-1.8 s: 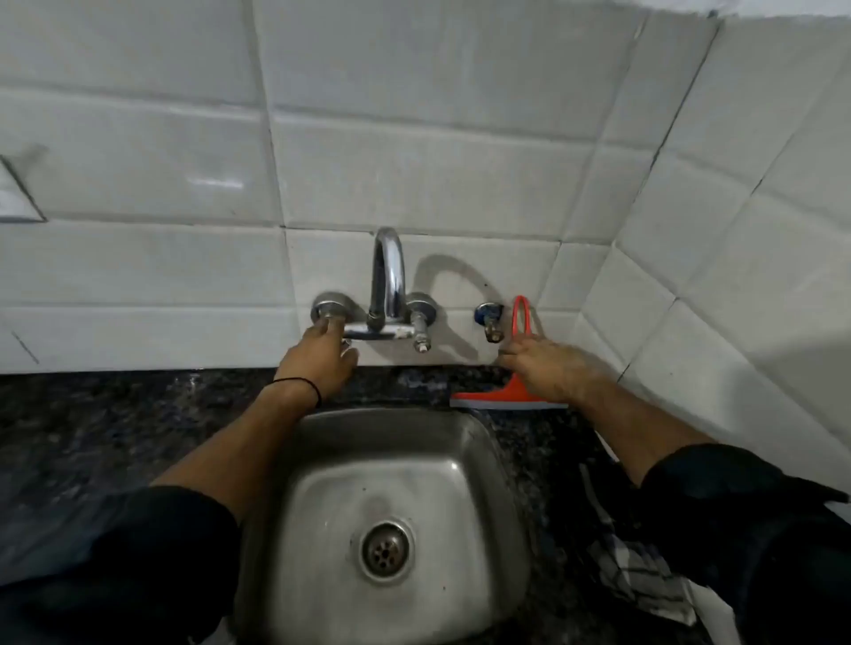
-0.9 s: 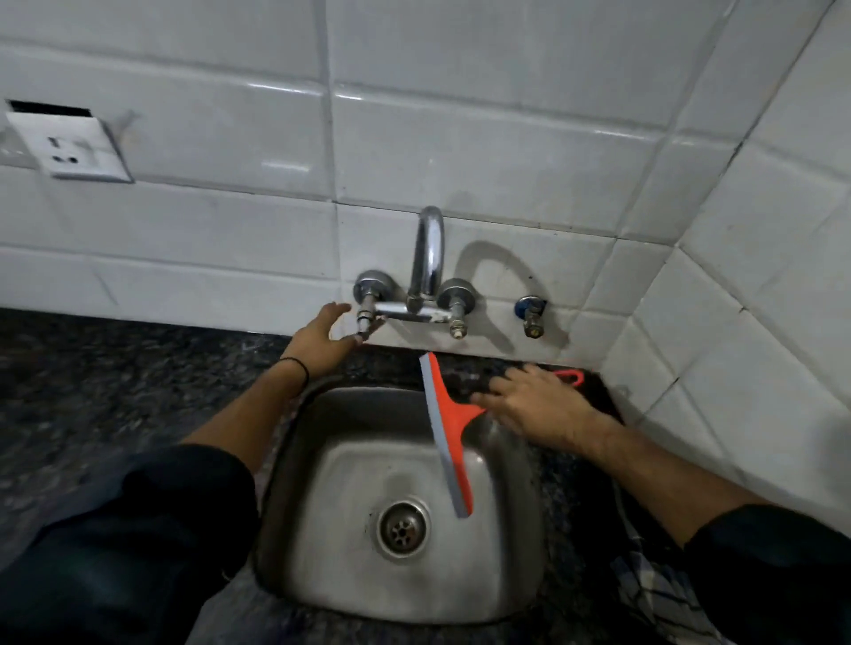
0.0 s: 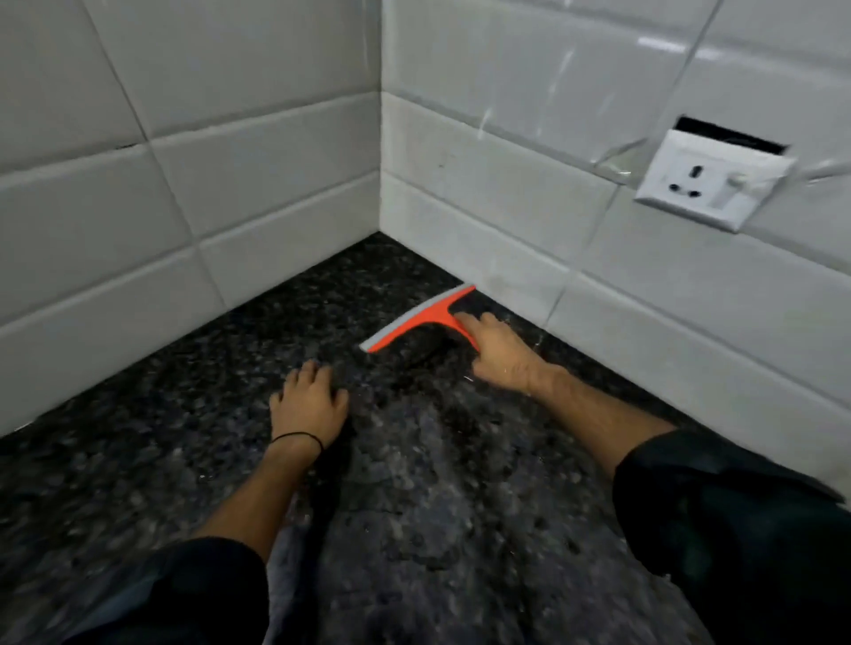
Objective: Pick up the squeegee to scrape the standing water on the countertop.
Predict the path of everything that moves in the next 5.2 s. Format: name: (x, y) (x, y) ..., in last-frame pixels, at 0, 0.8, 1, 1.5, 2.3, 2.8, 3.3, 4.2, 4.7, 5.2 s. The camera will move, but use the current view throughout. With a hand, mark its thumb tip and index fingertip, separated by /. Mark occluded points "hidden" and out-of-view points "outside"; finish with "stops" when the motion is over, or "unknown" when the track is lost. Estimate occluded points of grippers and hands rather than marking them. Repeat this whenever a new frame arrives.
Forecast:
orange squeegee with grey blade: (441, 315) (342, 255) (380, 279) (529, 362) (171, 368) (383, 417) (342, 428) (55, 567) (430, 483) outside
left hand: (346, 389)/(329, 370) (346, 376)/(307, 336) (348, 376)/(308, 336) (335, 386)/(310, 359) (237, 564)/(130, 513) (240, 570)/(132, 520) outside outside outside outside
right hand: (477, 362)/(457, 317) (364, 261)/(360, 254) (399, 284)/(397, 281) (560, 368)/(536, 364) (204, 370)/(185, 365) (425, 412)/(391, 407) (379, 427)/(340, 431) (102, 542)/(78, 536) (469, 465)/(425, 481) outside

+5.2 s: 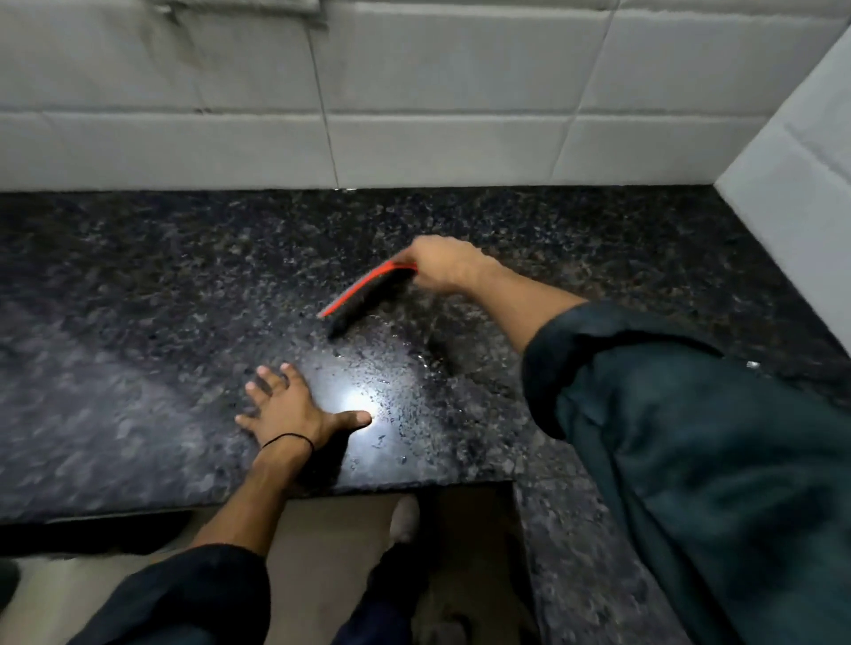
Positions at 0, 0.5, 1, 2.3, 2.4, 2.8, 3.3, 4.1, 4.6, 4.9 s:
orange squeegee with grey blade: (388, 267) (358, 296) (678, 435) (644, 184) (640, 183) (687, 259) (814, 433) (529, 207) (559, 260) (713, 378)
left hand: (372, 417)/(283, 364) (371, 421)/(283, 361) (433, 397)/(402, 349) (593, 370)/(577, 281) (593, 370)/(577, 280) (596, 369)/(580, 280) (602, 367)/(588, 306) (509, 343)/(456, 285) (507, 343)/(454, 288) (526, 356)/(503, 313)
right hand: (411, 284)/(387, 277) (382, 291)/(378, 279) (715, 447)/(691, 430) (663, 200)/(649, 187) (655, 200)/(639, 189) (715, 277)/(687, 266) (850, 463)/(809, 428) (547, 232)/(524, 220) (581, 266)/(573, 261) (741, 400)/(714, 379)

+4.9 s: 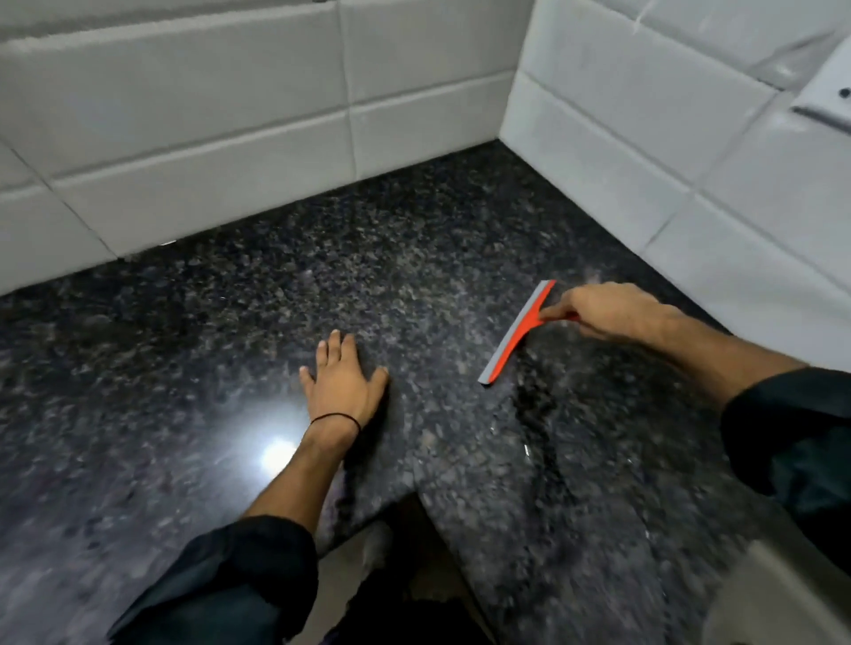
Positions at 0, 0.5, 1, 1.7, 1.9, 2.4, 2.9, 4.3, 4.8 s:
orange squeegee with grey blade: (533, 319) (523, 354) (490, 423) (780, 534) (705, 437) (549, 270) (601, 329) (581, 245) (794, 452)
left hand: (383, 365)/(347, 331) (382, 433)/(345, 400) (367, 452)/(339, 415) (529, 462)/(496, 407) (525, 454)/(496, 405) (518, 405)/(468, 337) (520, 409)/(473, 334) (578, 419)/(527, 335) (584, 429)/(533, 344)
right hand: (557, 330)/(535, 319) (584, 372)/(528, 351) (529, 421)/(488, 414) outside/(779, 522) (791, 463)/(713, 428) (584, 286)/(561, 268) (643, 339)/(617, 326) (609, 258)/(584, 243) (816, 486)/(784, 456)

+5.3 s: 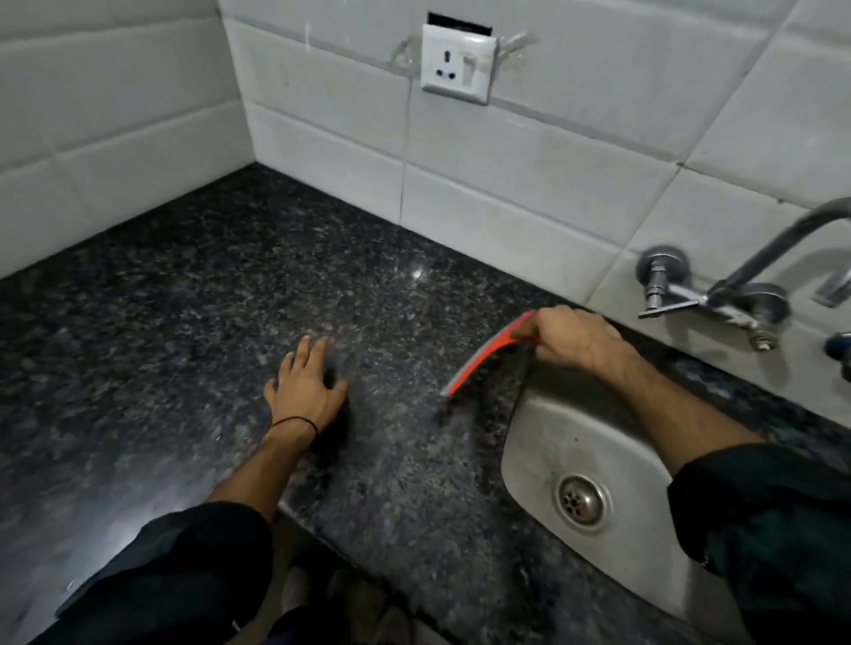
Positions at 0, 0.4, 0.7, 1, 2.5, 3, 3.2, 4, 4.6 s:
orange squeegee with grey blade: (505, 339) (257, 374) (132, 398) (213, 420) (558, 306) (558, 306) (562, 331) (672, 480) (819, 473)
left hand: (346, 378)/(323, 337) (136, 506)/(94, 493) (90, 547)/(3, 563) (87, 549)/(4, 560) (478, 408)/(455, 360) (492, 412)/(463, 353) (494, 411)/(464, 352) (515, 407)/(503, 369) (716, 380)/(727, 355)
right hand: (535, 353)/(503, 338) (297, 374)/(251, 369) (162, 401)/(115, 403) (229, 413)/(205, 411) (548, 318)/(559, 318) (546, 307)/(552, 309) (574, 347)/(579, 347) (678, 493)/(670, 487) outside/(835, 453)

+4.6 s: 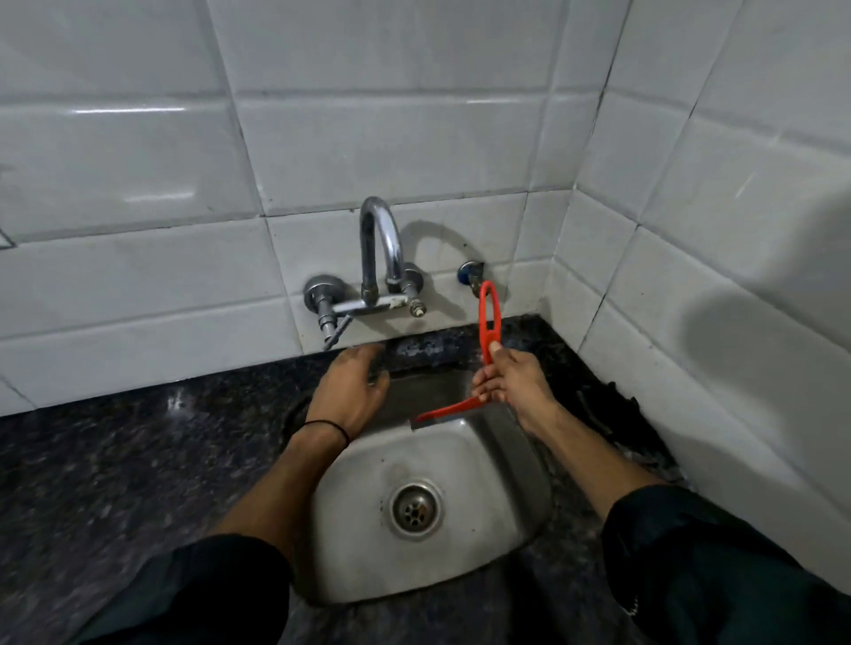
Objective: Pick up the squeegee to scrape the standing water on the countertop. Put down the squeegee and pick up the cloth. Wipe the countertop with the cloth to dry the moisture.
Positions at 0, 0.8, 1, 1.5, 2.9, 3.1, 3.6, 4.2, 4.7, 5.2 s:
orange squeegee with grey blade: (491, 376) (513, 328) (513, 332) (511, 329) (511, 329) hidden hidden hidden hidden hidden
dark checked cloth: (625, 426) (610, 426) (607, 427) (598, 427) (190, 558) outside outside outside outside outside
left hand: (384, 374)/(382, 348) (413, 343)/(409, 286) (413, 345)/(408, 288) (539, 427)/(529, 386) outside outside outside outside outside outside
right hand: (492, 345)/(480, 364) (519, 293)/(511, 312) (527, 300)/(520, 311) (595, 429)/(592, 406) (145, 565)/(131, 546) outside outside outside outside outside

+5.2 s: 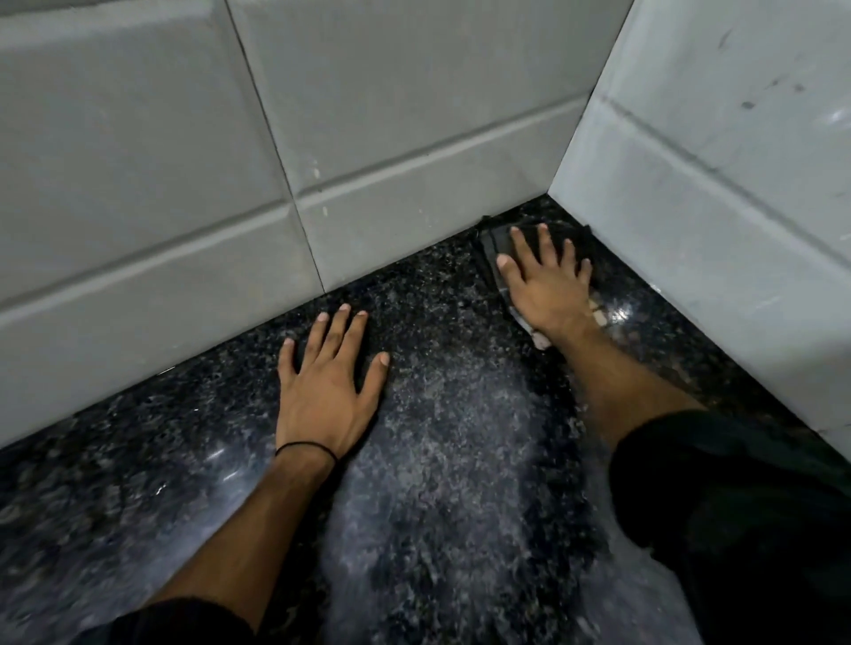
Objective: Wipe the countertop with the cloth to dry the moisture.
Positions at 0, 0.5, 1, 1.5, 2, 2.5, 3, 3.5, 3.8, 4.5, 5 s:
dark checked cloth: (535, 277) (386, 392) (162, 502) (262, 434) (126, 568) outside outside outside (410, 560) (635, 375) (736, 483)
left hand: (379, 352)/(362, 311) (104, 523)/(92, 476) (8, 602)/outside outside (170, 542)/(146, 484) outside outside outside (448, 588)/(439, 509) (690, 402)/(669, 352) (773, 526)/(783, 473)
right hand: (505, 258)/(516, 230) (361, 388)/(335, 352) (96, 516)/(100, 453) (198, 430)/(227, 375) (320, 529)/(334, 462) (334, 540)/(346, 473) (420, 616)/(426, 540) outside outside outside outside

